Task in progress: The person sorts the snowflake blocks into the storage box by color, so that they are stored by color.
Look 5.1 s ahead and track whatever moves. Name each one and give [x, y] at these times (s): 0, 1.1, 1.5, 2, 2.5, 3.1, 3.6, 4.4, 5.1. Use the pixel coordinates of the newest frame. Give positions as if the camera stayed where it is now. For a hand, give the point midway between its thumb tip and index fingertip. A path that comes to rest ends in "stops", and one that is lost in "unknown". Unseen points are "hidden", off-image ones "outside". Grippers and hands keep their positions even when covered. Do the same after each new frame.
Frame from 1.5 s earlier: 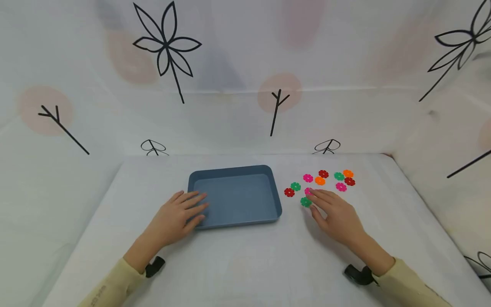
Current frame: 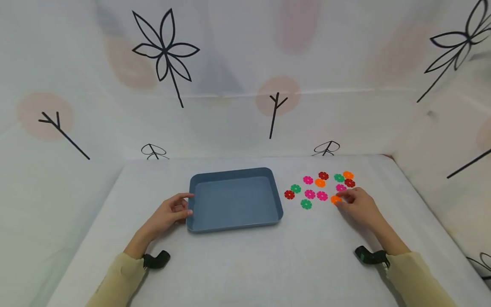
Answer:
orange snowflake block: [336, 200] [336, 200] [324, 193] [299, 189] [271, 183] [242, 182] [229, 183] [215, 186] [215, 188]
right hand: [345, 201] [348, 197] [335, 190] [308, 188] [280, 181] [251, 180] [238, 182] [224, 184] [222, 186]

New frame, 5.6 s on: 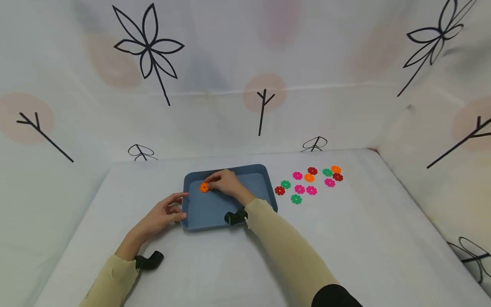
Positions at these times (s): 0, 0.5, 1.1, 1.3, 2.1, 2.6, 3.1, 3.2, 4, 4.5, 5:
right hand: [212, 185] [213, 185] [212, 185] [212, 184] [217, 177] [242, 166] [294, 163] [304, 165] [318, 175] [318, 177] [316, 179]

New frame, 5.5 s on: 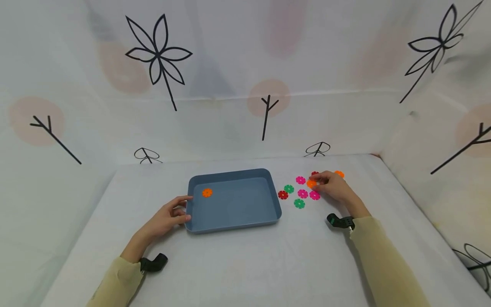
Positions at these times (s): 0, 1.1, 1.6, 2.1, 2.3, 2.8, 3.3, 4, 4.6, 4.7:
orange snowflake block: [311, 183] [314, 184] [316, 182] [309, 172] [300, 172] [279, 177] [258, 185] [231, 189] [212, 199] [211, 199]
right hand: [320, 184] [321, 184] [324, 179] [317, 170] [309, 172] [287, 177] [265, 185] [237, 188] [220, 197] [219, 197]

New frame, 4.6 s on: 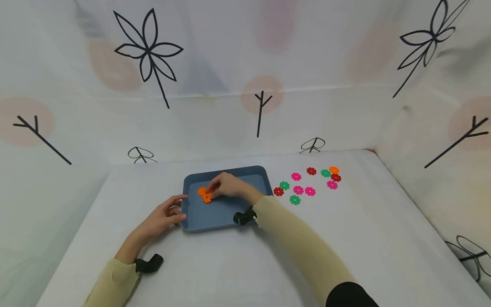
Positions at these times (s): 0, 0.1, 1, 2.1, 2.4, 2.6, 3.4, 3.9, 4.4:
right hand: [215, 196] [214, 195] [212, 200] [212, 200] [212, 198] [213, 194] [254, 162] [326, 160] [347, 166]

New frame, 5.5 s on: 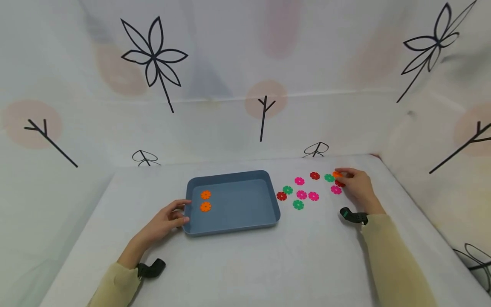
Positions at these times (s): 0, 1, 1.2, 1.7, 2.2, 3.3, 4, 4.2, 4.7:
orange snowflake block: [338, 175] [340, 178] [342, 177] [346, 175] [346, 168] [288, 173] [252, 187] [245, 189] [231, 201]
right hand: [346, 175] [350, 172] [354, 171] [359, 169] [359, 168] [299, 173] [261, 187] [254, 188] [239, 199]

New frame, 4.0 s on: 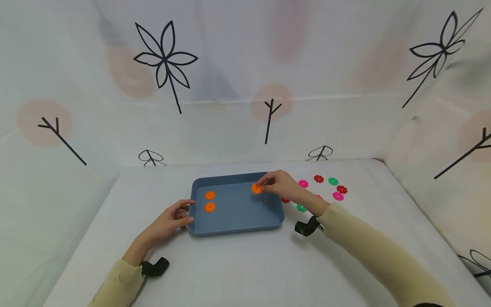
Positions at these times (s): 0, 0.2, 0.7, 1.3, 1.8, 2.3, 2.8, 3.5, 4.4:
orange snowflake block: [257, 188] [250, 190] [236, 202] [224, 214] [214, 218] stops
right hand: [266, 188] [259, 190] [244, 200] [231, 211] [219, 215] [218, 214] [218, 214] [222, 210] [259, 188]

